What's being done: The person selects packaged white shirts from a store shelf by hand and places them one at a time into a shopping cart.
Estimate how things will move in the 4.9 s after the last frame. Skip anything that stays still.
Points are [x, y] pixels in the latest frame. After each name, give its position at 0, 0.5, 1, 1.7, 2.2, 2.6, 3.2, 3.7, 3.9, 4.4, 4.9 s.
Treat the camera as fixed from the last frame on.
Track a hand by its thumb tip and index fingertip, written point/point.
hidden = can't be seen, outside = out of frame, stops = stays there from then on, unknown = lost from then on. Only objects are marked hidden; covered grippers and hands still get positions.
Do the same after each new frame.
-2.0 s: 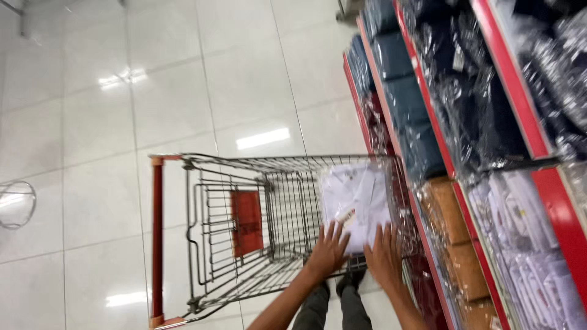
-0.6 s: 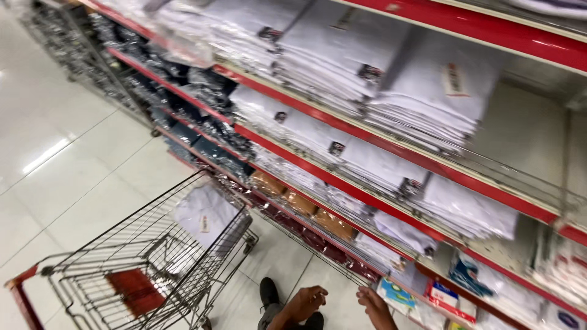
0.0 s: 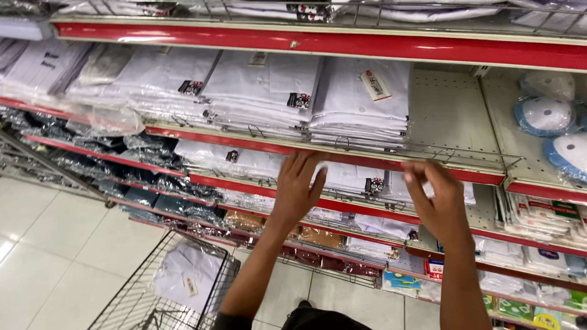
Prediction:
packaged white shirt: [364, 87] [362, 81] [366, 85] [370, 102] [371, 117] [367, 150] [365, 228] [308, 286] [272, 315] outside outside
left hand: [325, 169]/[329, 158] [326, 110]/[328, 103] [333, 102]/[335, 105] [316, 129]/[326, 148] [311, 133]/[326, 138] [290, 167]/[307, 161] [316, 239]/[318, 221] [268, 328]/[261, 299] outside outside outside
right hand: [406, 175]/[401, 165] [386, 116]/[386, 105] [403, 112]/[398, 106] [426, 137]/[418, 149] [420, 150]/[409, 150] [423, 165]/[405, 169] [400, 240]/[412, 198] [340, 274]/[330, 235] [297, 293]/[286, 252] outside/[211, 321] [198, 329]/[190, 308]

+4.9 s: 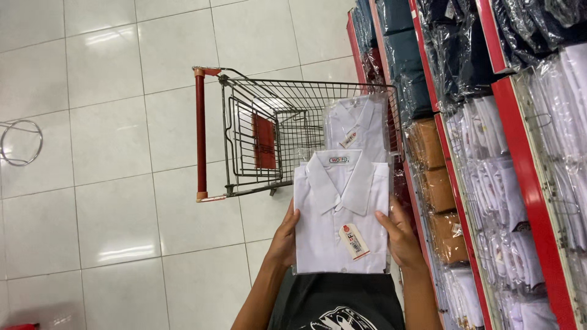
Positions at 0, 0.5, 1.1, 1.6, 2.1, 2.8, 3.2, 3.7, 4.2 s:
packaged white shirt: [341, 213] [369, 169] [361, 125] [363, 130] [363, 122] stops
left hand: [298, 209]/[297, 193] [339, 166]/[329, 158] [338, 137]/[334, 130] [339, 146]/[338, 142] [357, 118]/[328, 115] [347, 113]/[331, 114] [331, 104]/[329, 111] [335, 101]/[336, 112] [364, 135]/[357, 112]
right hand: [377, 213]/[381, 186] [397, 167]/[395, 151] [386, 125]/[384, 119] [377, 132]/[389, 116] [352, 132]/[367, 105] [347, 139]/[359, 111] [348, 135]/[362, 110] [348, 133]/[364, 108] [358, 136]/[372, 108]

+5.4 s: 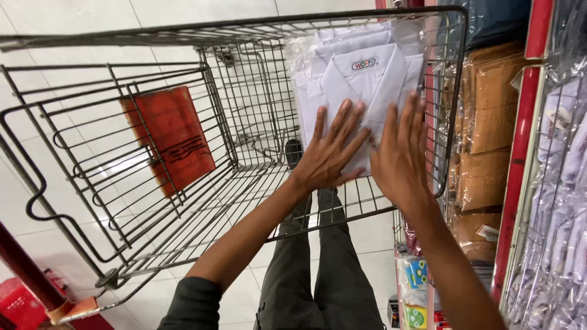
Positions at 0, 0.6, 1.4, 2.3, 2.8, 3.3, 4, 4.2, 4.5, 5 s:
packaged white shirt: [367, 110] [361, 106] [358, 109] [358, 104] [357, 110] [364, 107] [364, 104] [366, 103] [363, 106] [360, 99]
left hand: [368, 169]/[373, 126] [371, 143]/[357, 75] [366, 144]/[359, 73] [364, 142]/[354, 74] [361, 162]/[358, 93] [348, 174]/[366, 112] [349, 172]/[366, 112] [350, 171]/[368, 111] [364, 153]/[359, 103] [367, 114]/[350, 62]
right hand: [374, 152]/[393, 105] [353, 101]/[394, 54] [355, 81]/[386, 35] [360, 67]/[363, 32] [366, 71]/[374, 33] [368, 131]/[389, 80] [392, 119]/[391, 90] [396, 125]/[396, 93] [372, 85]/[404, 52] [364, 60]/[388, 19]

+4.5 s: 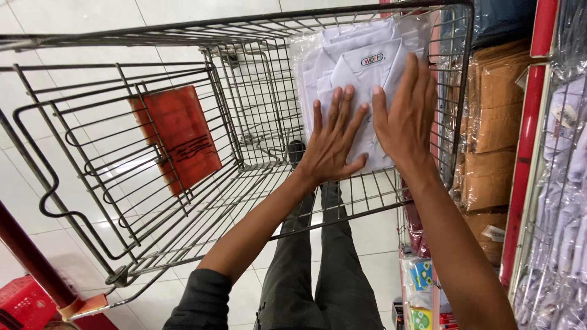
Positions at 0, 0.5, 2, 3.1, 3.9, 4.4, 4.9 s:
packaged white shirt: [370, 107] [366, 101] [372, 122] stops
left hand: [371, 154]/[365, 105] [373, 116]/[356, 64] [318, 308]/[326, 301] unknown
right hand: [378, 86]/[410, 54] [370, 62]/[395, 22] [376, 295]/[371, 280] outside unknown

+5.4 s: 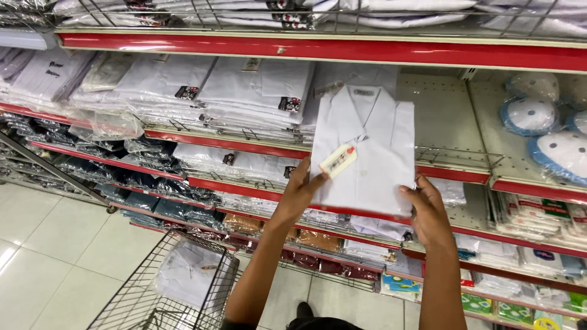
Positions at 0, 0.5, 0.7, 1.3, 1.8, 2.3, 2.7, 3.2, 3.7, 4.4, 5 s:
packaged white shirt: [364, 151] [371, 221] [348, 268] outside outside outside [211, 314] [212, 283] [175, 272] [183, 270] [187, 271]
left hand: [326, 174]/[327, 163] [342, 242]/[331, 215] [327, 289]/[302, 257] outside outside outside outside [193, 309]/[196, 303] [166, 295]/[166, 293] [178, 289]/[177, 288] [212, 293]/[184, 272]
right hand: [404, 187]/[405, 175] [402, 217]/[402, 201] [375, 250]/[370, 220] [277, 318]/[265, 294] [232, 328]/[225, 316] [222, 312]/[217, 292] [214, 275]/[212, 265] [219, 256]/[217, 250] [181, 251]/[179, 246] [193, 251]/[186, 242] [205, 280]/[183, 261]

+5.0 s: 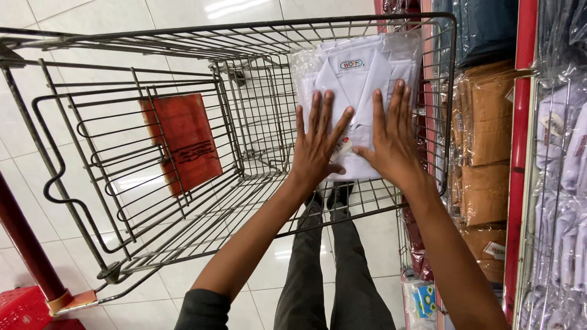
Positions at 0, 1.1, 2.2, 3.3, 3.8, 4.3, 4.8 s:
packaged white shirt: [360, 115] [361, 108] [359, 102] [357, 97] [364, 101] stops
left hand: [341, 173]/[353, 107] [351, 165]/[351, 97] [348, 164]/[347, 92] [350, 163]/[348, 90] [364, 158]/[377, 92] [371, 157]/[358, 96] [338, 100]/[295, 79]
right hand: [356, 150]/[376, 90] [352, 131]/[368, 69] [329, 81]/[330, 43] [356, 107]/[371, 63] [372, 154]/[394, 100] [355, 103]/[381, 59] [347, 104]/[370, 55]

